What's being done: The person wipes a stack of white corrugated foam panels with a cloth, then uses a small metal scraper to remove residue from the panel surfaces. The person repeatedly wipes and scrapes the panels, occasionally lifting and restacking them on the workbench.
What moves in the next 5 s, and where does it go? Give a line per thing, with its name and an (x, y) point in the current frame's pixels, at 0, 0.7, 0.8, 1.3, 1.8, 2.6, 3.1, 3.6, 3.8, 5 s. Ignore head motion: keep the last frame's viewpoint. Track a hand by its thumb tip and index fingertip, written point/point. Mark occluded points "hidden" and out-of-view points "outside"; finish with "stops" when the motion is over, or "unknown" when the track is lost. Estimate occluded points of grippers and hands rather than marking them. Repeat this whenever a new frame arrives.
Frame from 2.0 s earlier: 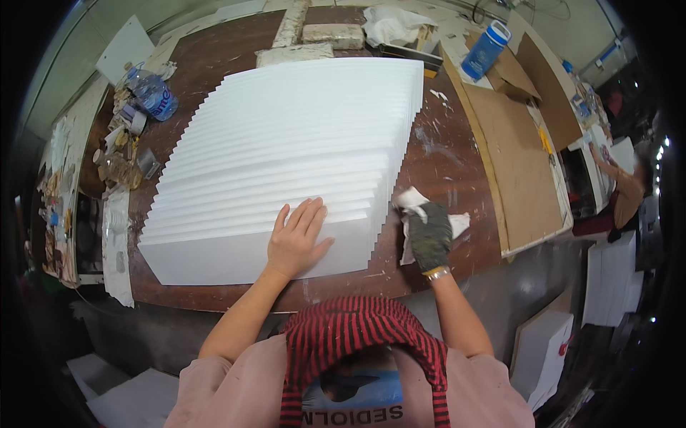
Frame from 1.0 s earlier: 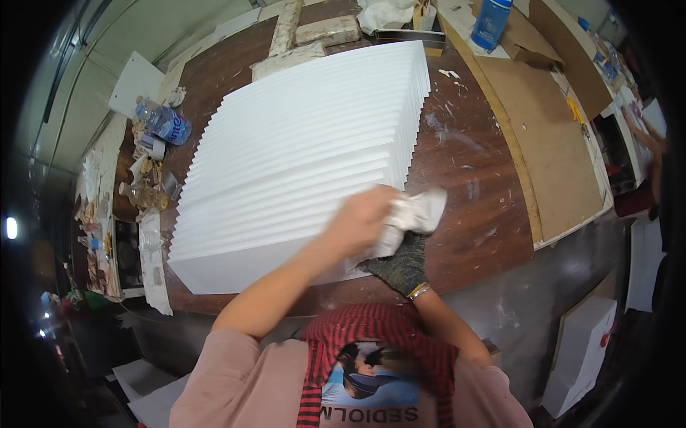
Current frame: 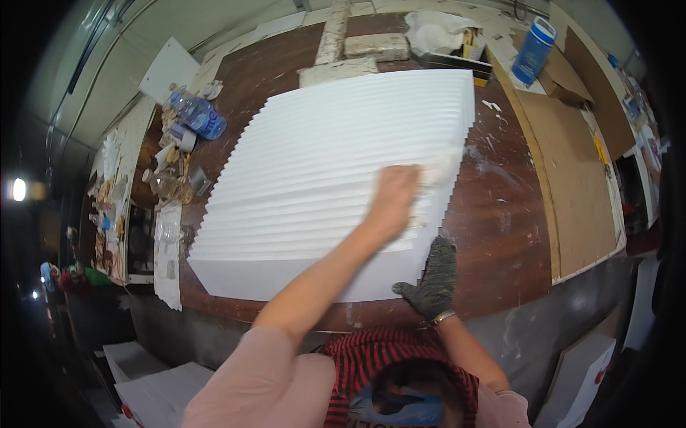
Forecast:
white wiping cloth: (431, 174) (296, 199) (352, 218) (208, 229) (425, 203) (330, 182) (320, 236) (283, 222) (197, 240) (274, 242)
left hand: (407, 198)/(417, 176) (291, 216)/(296, 206) (359, 260)/(363, 248) (191, 236)/(195, 224) (420, 243)/(434, 237) (314, 198)/(320, 195) (298, 240)/(302, 231) (268, 250)/(266, 239) (198, 240)/(190, 231) (265, 263)/(262, 251)
right hand: (393, 287)/(437, 241) (399, 285)/(441, 239) (400, 285)/(442, 238) (403, 283)/(441, 234) (415, 279)/(451, 240) (402, 284)/(442, 239) (399, 282)/(441, 239) stops

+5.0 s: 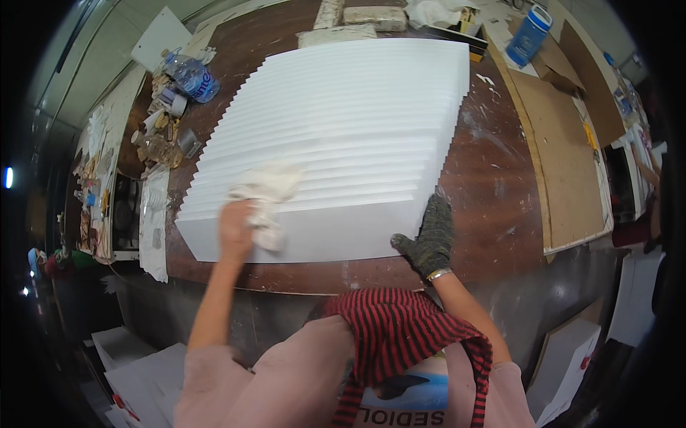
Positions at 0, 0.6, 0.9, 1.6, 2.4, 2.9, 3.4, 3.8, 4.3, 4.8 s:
white wiping cloth: (268, 198) (411, 165) (473, 208) (407, 148) (426, 110) (446, 151) (457, 139) (457, 147) (459, 88) (457, 93)
left hand: (258, 220)/(256, 206) (366, 197)/(362, 176) (354, 195)/(352, 181) (346, 196)/(348, 185) (339, 205)/(339, 192) (337, 207)/(338, 193) (335, 209)/(336, 196) stops
right hand: (393, 241)/(433, 199) (417, 177)/(432, 158) (458, 206)/(457, 198) (427, 198)/(426, 168) (434, 159)/(433, 126) (434, 183)/(433, 168) (444, 144)/(449, 126) (443, 152)/(442, 133) (455, 111)/(459, 91) (450, 112)/(449, 92)

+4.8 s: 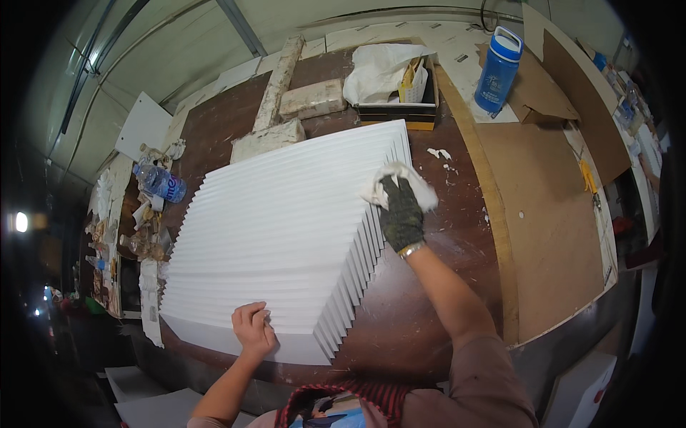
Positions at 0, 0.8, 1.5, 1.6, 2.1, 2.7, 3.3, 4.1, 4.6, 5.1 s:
white wiping cloth: (397, 184) (401, 157) (417, 137) (421, 146) (419, 145) (419, 192) (403, 216) (385, 271) (392, 289) (310, 184)
right hand: (390, 208)/(386, 185) (400, 182)/(397, 158) (413, 159)/(412, 133) (409, 164)/(408, 139) (414, 163)/(410, 140) (411, 207)/(407, 176) (383, 236)/(384, 200) (368, 294)/(363, 261) (375, 313)/(370, 287) (284, 236)/(283, 215)

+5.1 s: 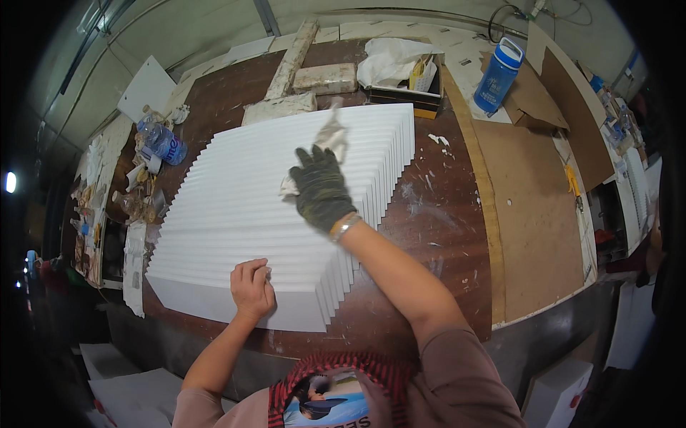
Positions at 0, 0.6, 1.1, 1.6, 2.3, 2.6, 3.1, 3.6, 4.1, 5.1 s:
white wiping cloth: (324, 148) (375, 146) (388, 136) (346, 162) (352, 211) (218, 196) (374, 208) (296, 210) (177, 198) (190, 160)
left hand: (265, 281)/(266, 270) (268, 282)/(269, 270) (270, 280)/(271, 268) (269, 280)/(270, 269) (279, 275)/(273, 255) (212, 237)/(212, 215) (353, 239)/(369, 215) (256, 238)/(264, 219) (174, 212)/(173, 208) (193, 164)/(190, 160)
right hand: (292, 195)/(294, 175) (373, 130)/(369, 118) (386, 140)/(384, 134) (334, 185)/(342, 150) (319, 243)/(334, 207) (317, 306)/(371, 263) (317, 323)/(363, 287) unknown

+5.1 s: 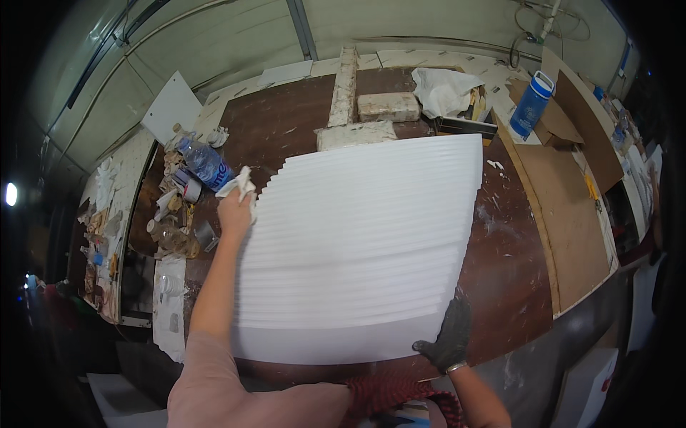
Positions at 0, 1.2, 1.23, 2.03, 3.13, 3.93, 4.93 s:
white wiping cloth: (240, 187) (242, 197) (237, 203) (214, 249) (205, 239) stops
stack of white panels: (354, 244) (354, 244) (354, 244) (354, 244) (360, 249) (363, 263) (363, 305)
left hand: (256, 192)/(249, 187) (235, 198)/(234, 192) (227, 206)/(225, 200) (198, 278)/(204, 275) (233, 223)/(239, 220) (276, 190)/(279, 194) (253, 236)/(244, 218)
right hand: (412, 347)/(456, 301) (415, 342)/(455, 300) (414, 345)/(454, 300) (435, 331)/(463, 299) (500, 245)/(495, 238) (491, 165)/(488, 163) (499, 232)/(481, 222)

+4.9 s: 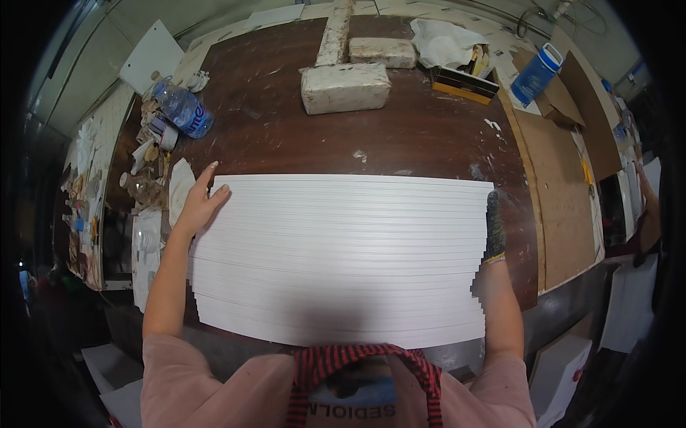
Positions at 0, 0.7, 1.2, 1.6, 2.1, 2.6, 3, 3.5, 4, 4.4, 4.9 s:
white wiping cloth: (181, 187) (181, 187) (181, 187) (181, 187) (181, 187) (187, 200) (260, 203) (220, 200) (230, 197) (236, 194) (219, 189)
stack of white panels: (343, 259) (339, 264) (343, 254) (336, 255) stops
left hand: (227, 182)/(219, 162) (341, 106)/(339, 63) (271, 118)/(268, 93) (186, 193)/(212, 183) (210, 192)/(214, 181) (187, 216)/(181, 213) (300, 233)/(307, 219) (281, 217)/(271, 173) (285, 219)/(288, 172) (295, 217)/(302, 173) (262, 211)/(268, 167)
right hand: (493, 194)/(474, 181) (468, 213)/(464, 200) (485, 196)/(467, 187) unknown

